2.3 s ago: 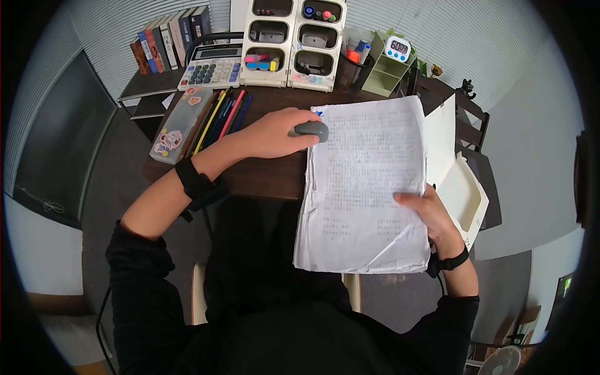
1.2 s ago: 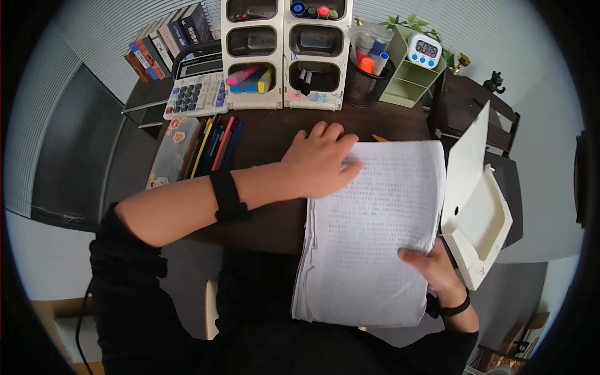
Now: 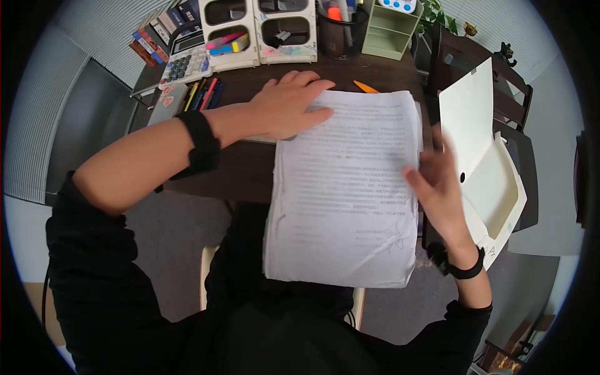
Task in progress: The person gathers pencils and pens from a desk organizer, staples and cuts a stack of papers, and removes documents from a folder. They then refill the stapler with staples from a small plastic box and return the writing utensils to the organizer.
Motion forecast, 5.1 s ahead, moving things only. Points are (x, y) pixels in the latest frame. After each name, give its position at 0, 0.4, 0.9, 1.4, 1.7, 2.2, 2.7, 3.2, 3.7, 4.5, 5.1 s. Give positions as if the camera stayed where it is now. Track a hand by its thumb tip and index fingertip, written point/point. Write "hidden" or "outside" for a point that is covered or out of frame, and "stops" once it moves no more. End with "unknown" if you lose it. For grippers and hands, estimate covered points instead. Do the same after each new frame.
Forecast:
stack of printed papers: (344, 186) (343, 187) (343, 187) (343, 187) (343, 187) (345, 187) (336, 185) (391, 157) (374, 61) outside outside
gray and white stapler: (267, 139) hidden hidden hidden hidden (243, 130) (248, 123) (249, 109) hidden hidden hidden
left hand: (324, 114)/(326, 84) (324, 116)/(333, 83) (310, 130)/(320, 91) (318, 115)/(323, 73) (313, 101)/(316, 68) (267, 143)/(272, 112) (267, 132)/(272, 109) (265, 125)/(270, 98) (259, 50)/(284, 37) outside outside
right hand: (405, 169)/(424, 129) (254, 143)/(213, 108) (231, 147)/(225, 112) (235, 147)/(230, 111) (230, 148)/(231, 114) (399, 177)/(421, 168) (385, 175)/(401, 173) (468, 145)/(462, 142) (515, 114)/(506, 89) (419, 9)/(407, 10) (423, 14)/(417, 15)

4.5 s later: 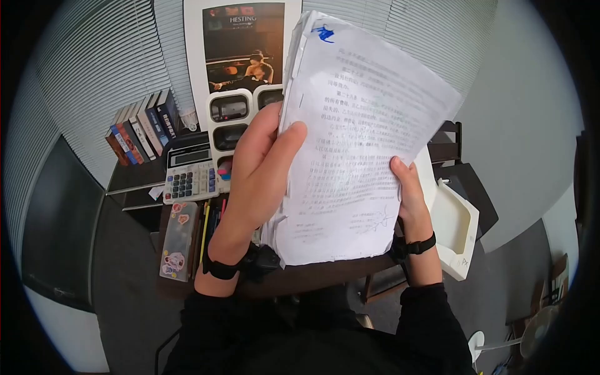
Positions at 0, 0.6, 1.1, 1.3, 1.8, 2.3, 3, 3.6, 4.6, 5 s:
stack of printed papers: (354, 145) (346, 156) (369, 175) (383, 197) (390, 207) (382, 236) (362, 231) (352, 244) (342, 244) (342, 236)
left hand: (301, 125)/(311, 109) (284, 125)/(288, 111) (318, 159)/(323, 133) (341, 177)/(343, 152) (371, 231)/(374, 192) (343, 245)/(376, 213) (302, 191)/(298, 176) (292, 237)/(294, 220) (351, 230)/(350, 217) (352, 240)/(356, 217)
right hand: (391, 157)/(377, 145) (394, 161)/(387, 154) (409, 203)/(403, 182) (416, 214)/(414, 198) (419, 222)/(413, 207) (413, 228)/(392, 195) (397, 234)/(394, 222) (384, 239)/(381, 225) (375, 229)/(372, 214) (379, 230)/(374, 220)

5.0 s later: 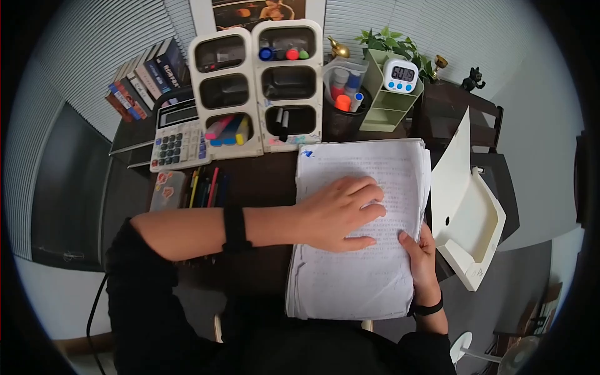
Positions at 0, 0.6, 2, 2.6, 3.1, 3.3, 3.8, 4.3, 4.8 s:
stack of printed papers: (356, 231) (361, 229) (363, 218) (365, 222) (446, 208) (473, 201) (416, 196) (389, 217) (384, 246)
left hand: (367, 244)/(378, 216) (367, 244)/(386, 211) (342, 203)/(349, 186) (342, 188)/(347, 165) (344, 172)/(339, 137) (374, 228)/(367, 172) (292, 236)/(295, 197) (290, 238)/(290, 198) (298, 292)/(305, 233)
right hand: (403, 234)/(400, 217) (401, 237)/(401, 216) (404, 232)/(410, 213) (407, 233)/(412, 213) (482, 244)/(492, 223) (495, 254)/(511, 231) (426, 259)/(452, 222) (410, 260)/(425, 222) (434, 237)/(430, 205)

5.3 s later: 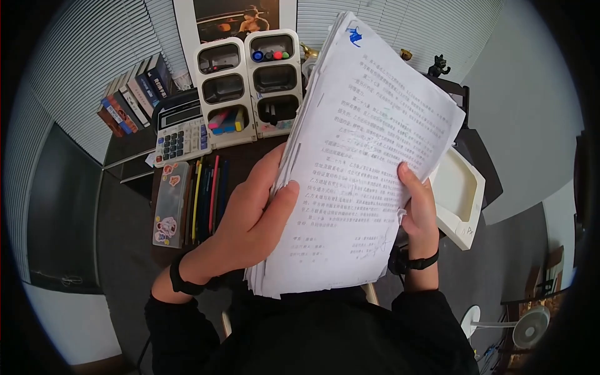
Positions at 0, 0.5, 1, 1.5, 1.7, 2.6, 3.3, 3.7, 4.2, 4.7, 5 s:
stack of printed papers: (354, 164) (356, 163) (413, 139) (317, 209) (313, 209) (299, 194) (328, 221) (415, 139) (390, 181) (355, 200) (344, 207)
left hand: (292, 187)/(293, 141) (293, 185)/(300, 140) (320, 186)/(313, 152) (265, 113)/(289, 122) (290, 167)/(295, 139) (283, 175)/(280, 138) (303, 154)/(293, 126) (293, 161)/(298, 146) (282, 198)/(290, 174) (302, 150)/(303, 136) (312, 166)/(309, 146)
right hand: (401, 163)/(391, 150) (395, 181)/(391, 158) (453, 158)/(457, 145) (361, 245)/(353, 248) (353, 247)/(344, 249) (371, 200)/(360, 183) (393, 215)/(410, 196) (470, 158)/(462, 149) (437, 158)/(426, 153) (401, 174)/(390, 169) (393, 172)/(375, 169)

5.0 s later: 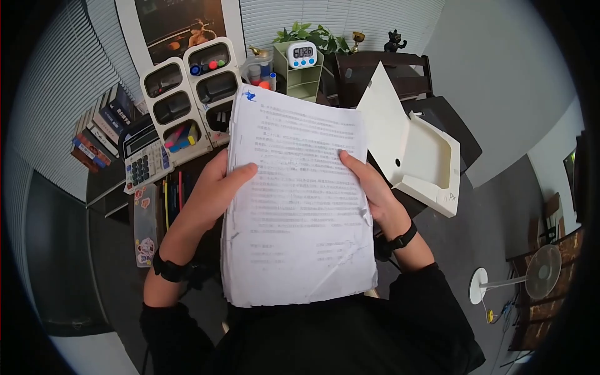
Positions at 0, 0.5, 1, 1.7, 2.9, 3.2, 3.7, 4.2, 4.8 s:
stack of printed papers: (298, 197) (303, 164) (283, 160) (269, 150) (281, 192) (282, 209) (268, 226) (274, 208) (268, 163)
white file box folder: (414, 152) (414, 152) (414, 152) (426, 130) (367, 195) (377, 195) (353, 195) (376, 208) (386, 190)
left hand: (253, 164)/(252, 145) (269, 174)/(268, 150) (245, 166)/(245, 144) (227, 163)/(227, 139) (269, 241)/(261, 193) (261, 259)/(266, 219) (249, 270)/(263, 235) (246, 248)/(259, 211) (219, 215)/(225, 180)
right hand: (342, 152)/(328, 154) (342, 174)/(334, 162) (422, 158)/(434, 142) (473, 161)/(488, 160) (468, 135)/(476, 119) (460, 134)/(468, 120) (461, 135)/(472, 119) (461, 145)/(478, 119) (437, 145)/(457, 121)

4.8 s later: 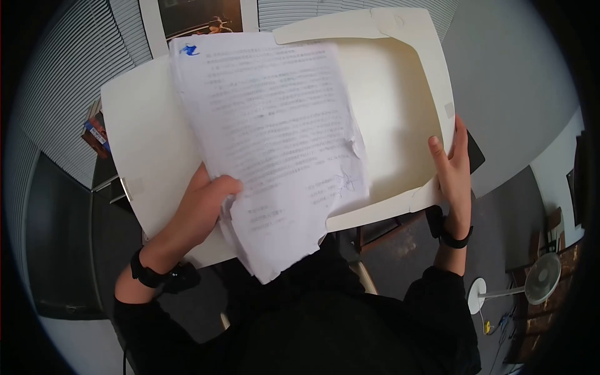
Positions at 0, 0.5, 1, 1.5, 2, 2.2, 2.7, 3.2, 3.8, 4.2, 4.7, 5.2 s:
stack of printed papers: (279, 141) (287, 131) (268, 117) (271, 111) (328, 102) (331, 106) (336, 103) hidden hidden hidden hidden hidden
white file box folder: (375, 131) (371, 124) (352, 117) (352, 122) (259, 101) (257, 90) (280, 89) (300, 129) (314, 110) (367, 106) (417, 158) (406, 158)
left hand: (233, 181)/(239, 155) (244, 166)/(247, 132) (211, 130)/(204, 92) (236, 144)/(226, 76) (309, 157)/(276, 83) (280, 178)/(300, 123) (163, 201)/(172, 193) (240, 158)/(239, 135) (237, 131)/(249, 119) (331, 169)/(324, 116) (241, 190)/(247, 155) (239, 190)/(249, 160)
right hand: (431, 133)/(452, 116) (398, 147)/(428, 123) (389, 141)/(420, 122) (375, 148)/(389, 132) (363, 151)/(377, 134) (370, 148)/(382, 136) (365, 144)/(385, 136) (390, 153)/(355, 146) (422, 225)/(377, 166) (424, 173)/(400, 152) (450, 193)/(441, 186) (440, 181)/(460, 183)

